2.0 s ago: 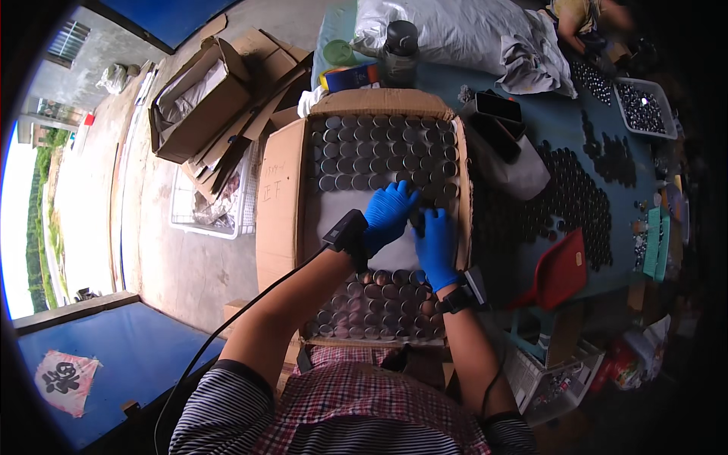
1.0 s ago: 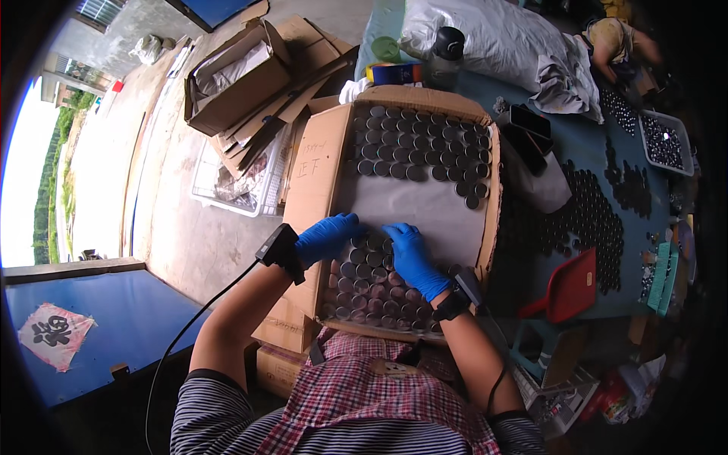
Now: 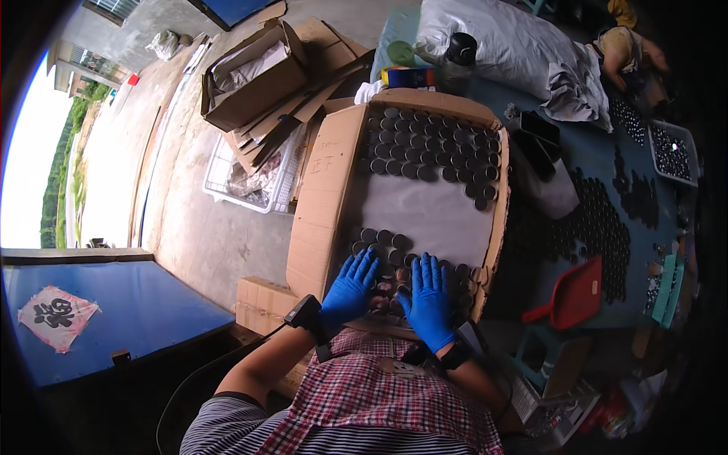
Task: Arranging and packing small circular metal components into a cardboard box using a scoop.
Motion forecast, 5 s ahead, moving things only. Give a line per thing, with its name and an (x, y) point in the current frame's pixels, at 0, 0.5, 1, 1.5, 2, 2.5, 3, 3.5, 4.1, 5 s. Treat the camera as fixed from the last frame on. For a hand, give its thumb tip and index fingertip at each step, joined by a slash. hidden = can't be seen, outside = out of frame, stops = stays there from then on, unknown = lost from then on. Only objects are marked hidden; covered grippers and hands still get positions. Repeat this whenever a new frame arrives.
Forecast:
small stack of metal discs: (481, 198) (481, 198) (474, 194) (446, 206) (453, 235) hidden hidden hidden hidden hidden
small stack of metal discs: hidden hidden hidden hidden hidden hidden hidden hidden (480, 233) (456, 257)
left hand: (381, 299)/(377, 259) (369, 265)/(359, 229) (389, 262)/(395, 231) (372, 258)/(378, 232) (406, 251)/(432, 231) (374, 242)/(395, 222) (350, 249)/(361, 227) (348, 246)/(372, 221) (433, 267)/(448, 251) (374, 246)/(387, 222)
right hand: (397, 294)/(419, 260) (374, 273)/(390, 239) (464, 209)/(478, 193) (444, 215)/(453, 202) (460, 240)/(449, 225) (524, 266)/(524, 259) (493, 248)/(507, 239) (495, 247)/(500, 245) (475, 241)/(481, 224) (523, 247)/(528, 231)

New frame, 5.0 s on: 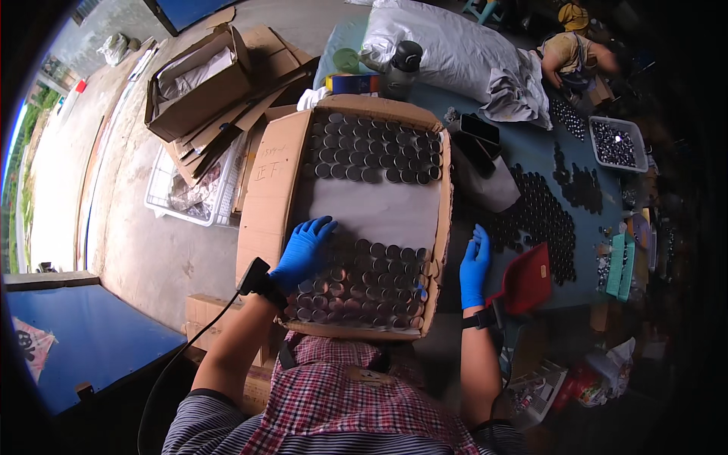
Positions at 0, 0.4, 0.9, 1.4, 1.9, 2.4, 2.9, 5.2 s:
red plastic scoop: (526, 280) (526, 280) (526, 280) (526, 280) (526, 280) (526, 280) (526, 280) (565, 287)
handful of metal discs: hidden hidden hidden (462, 253) (459, 253) (524, 287) (340, 214) hidden
handful of metal discs: hidden hidden hidden (472, 263) (465, 264) (482, 263) (410, 226) hidden
left hand: (325, 250)/(337, 225) (438, 314)/(464, 292) (477, 252)/(480, 244) (459, 256)/(458, 240) (460, 257)/(453, 252) (528, 299)/(522, 278) (337, 228)/(339, 216) (457, 248)/(456, 227)
right hand: (473, 241)/(476, 226) (475, 274)/(484, 273) (471, 267)/(487, 260) (463, 266)/(476, 252) (468, 268)/(470, 258) (481, 268)/(485, 261) (404, 236)/(412, 225) (537, 320)/(537, 320)

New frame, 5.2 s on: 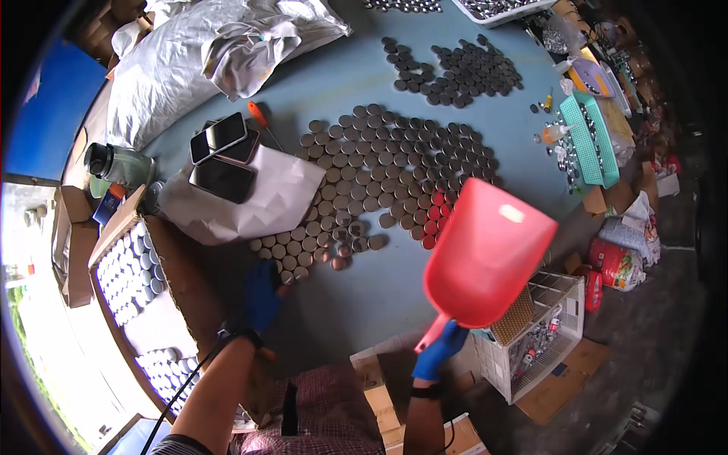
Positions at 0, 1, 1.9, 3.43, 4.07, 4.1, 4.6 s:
red plastic scoop: (485, 255) (554, 216) stops
handful of metal discs: (289, 271) (295, 280) (319, 341) hidden hidden hidden hidden
handful of metal discs: (366, 242) (348, 256) (348, 273) hidden hidden hidden hidden
handful of metal discs: hidden hidden hidden hidden (341, 262) (340, 262) (318, 263)
left hand: (287, 287)/(273, 265) (302, 290)/(286, 272) (326, 354)/(308, 328) (194, 334)/(175, 306) (321, 275)/(303, 257) (319, 273)/(301, 256) (301, 279)/(287, 259)
right hand: (457, 321)/(466, 310) (343, 273)/(355, 239) (330, 283)/(335, 271) (340, 295)/(344, 280) (336, 274)/(339, 249) (333, 273)/(338, 249) (317, 276)/(317, 257)

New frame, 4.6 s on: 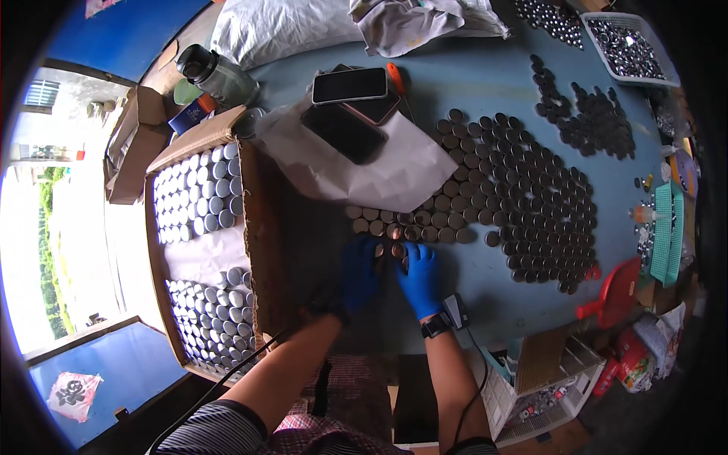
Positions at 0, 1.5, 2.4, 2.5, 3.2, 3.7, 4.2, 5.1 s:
handful of metal discs: (379, 250) (332, 389) (171, 260) (179, 263) (195, 262) hidden hidden hidden
handful of metal discs: (402, 253) (377, 258) (197, 273) (199, 273) (199, 276) (209, 283) stops
left hand: (379, 263)/(373, 238) (343, 409)/(334, 367) (178, 269)/(179, 252) (181, 267)/(191, 253) (188, 271)/(197, 258) (192, 260)/(195, 248) (213, 264)/(214, 241) (216, 266)/(214, 238)
right hand: (396, 264)/(404, 246) (392, 259)/(401, 242) (217, 273)/(205, 260) (220, 272)/(208, 260) (216, 273)/(207, 257) (227, 260)/(219, 229) (222, 253)/(224, 218) (241, 224)/(258, 196)

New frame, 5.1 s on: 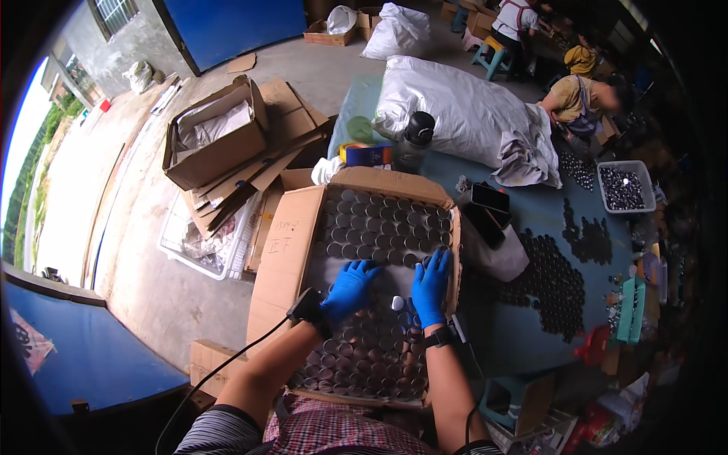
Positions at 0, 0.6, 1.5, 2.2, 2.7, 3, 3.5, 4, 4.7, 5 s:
small stack of metal discs: hidden hidden hidden hidden hidden hidden (489, 302) (481, 277) (442, 274) (428, 297)
left hand: (369, 293)/(379, 269) (367, 293)/(378, 266) (432, 298)/(435, 266) (420, 298)/(426, 275) (421, 298)/(427, 278) (422, 299)/(427, 277) (381, 308)/(380, 283) (366, 309)/(371, 291) (378, 334)/(399, 309) (393, 332)/(405, 305)
right hand: (418, 265)/(442, 250) (444, 273)/(456, 255) (485, 296)/(490, 293) (486, 298)/(491, 289) (485, 299)/(490, 292) (482, 303)/(486, 294) (486, 306)/(487, 298) (476, 283)/(484, 273) (438, 276)/(443, 267) (434, 302)/(432, 293)

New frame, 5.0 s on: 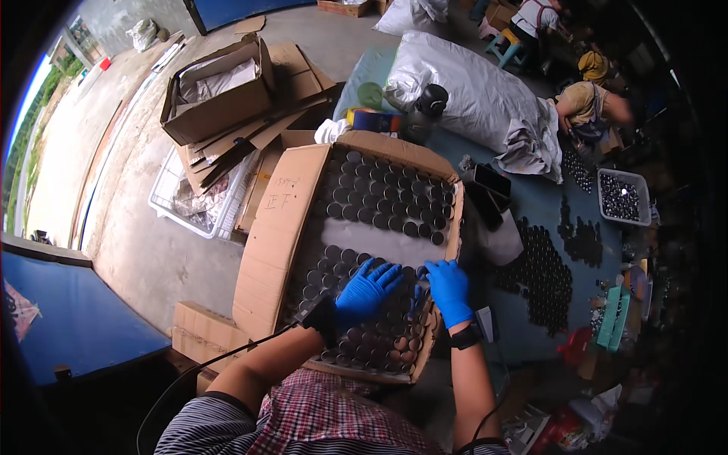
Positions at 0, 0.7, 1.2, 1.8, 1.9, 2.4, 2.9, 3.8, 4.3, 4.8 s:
handful of metal discs: hidden hidden hidden (480, 264) (480, 264) (480, 270) (479, 271) (383, 239) (371, 240) hidden
handful of metal discs: hidden hidden hidden (502, 288) (502, 288) (491, 286) (497, 296) (404, 252) (428, 263) (435, 266)
left hand: (387, 302)/(401, 276) (392, 304)/(408, 287) (413, 294)/(430, 269) (490, 293)/(497, 274) (480, 283)/(482, 266) (477, 275)/(477, 256) (483, 272)/(473, 267) (378, 253)/(383, 235) (356, 244)/(381, 231) (371, 261)/(394, 249)
right hand: (430, 276)/(429, 267) (423, 267)/(428, 262) (487, 275)/(486, 263) (490, 294)/(510, 282) (487, 296)/(504, 286) (477, 293)/(488, 283) (491, 300)/(497, 296) (399, 262)/(407, 244) (438, 266)/(432, 250) (469, 264)/(465, 252)

